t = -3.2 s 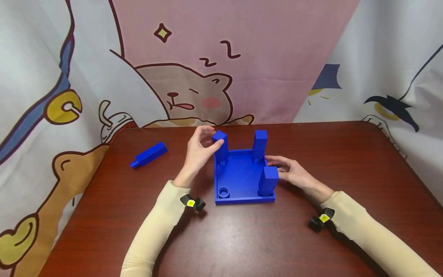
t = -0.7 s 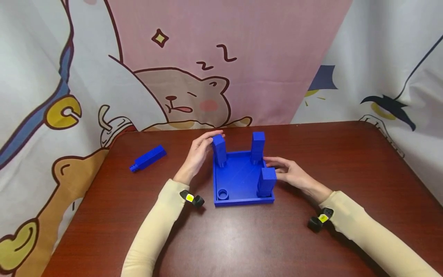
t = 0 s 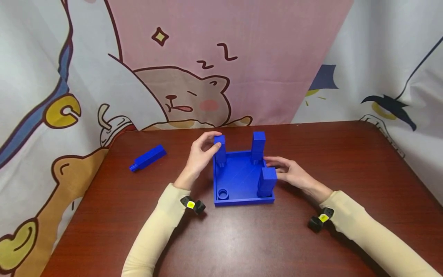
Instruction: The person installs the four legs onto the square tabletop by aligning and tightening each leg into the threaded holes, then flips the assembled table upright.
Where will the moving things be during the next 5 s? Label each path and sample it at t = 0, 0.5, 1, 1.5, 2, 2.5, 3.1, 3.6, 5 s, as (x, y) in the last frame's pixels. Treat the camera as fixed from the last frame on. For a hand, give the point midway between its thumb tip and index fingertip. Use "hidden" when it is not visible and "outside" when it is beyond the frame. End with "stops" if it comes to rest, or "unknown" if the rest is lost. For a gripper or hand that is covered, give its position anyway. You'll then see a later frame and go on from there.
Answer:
left hand: (225, 138) (224, 138) (221, 139) (224, 141) (222, 140) (222, 140) (205, 140) (169, 141) (158, 148)

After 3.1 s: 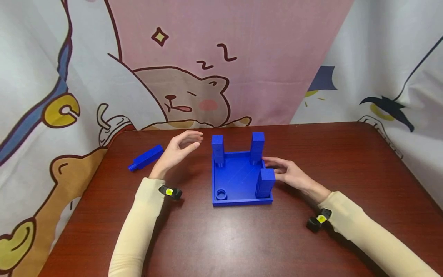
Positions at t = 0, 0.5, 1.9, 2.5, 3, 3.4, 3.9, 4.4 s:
blue table leg: (147, 157) (147, 157) (150, 155) (159, 151) (175, 155) (191, 161) (212, 172) (221, 183)
left hand: (205, 140) (168, 141) (157, 148) (164, 142) (177, 147) (192, 156) (210, 169) (219, 181)

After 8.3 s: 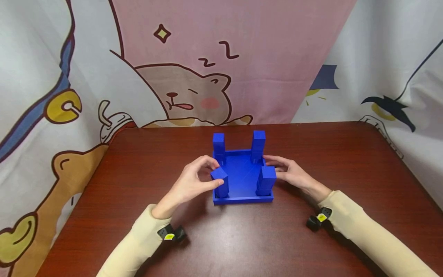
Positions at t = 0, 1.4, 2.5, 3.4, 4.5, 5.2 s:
blue square tabletop: (242, 177) (242, 177) (242, 177) (242, 177) (243, 160) (242, 152)
blue table leg: (220, 182) (220, 183) (220, 183) (220, 181) (217, 140) (217, 129)
left hand: (226, 176) (226, 176) (226, 176) (224, 175) (219, 122) (217, 158)
right hand: (271, 165) (271, 166) (271, 166) (273, 166) (272, 158) (271, 151)

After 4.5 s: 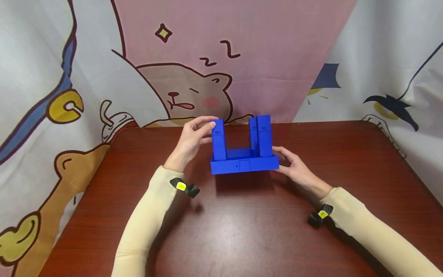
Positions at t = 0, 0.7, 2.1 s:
blue square tabletop: (244, 160) (243, 151) hidden
blue table leg: (219, 140) (218, 128) hidden
left hand: (221, 122) (219, 157) unknown

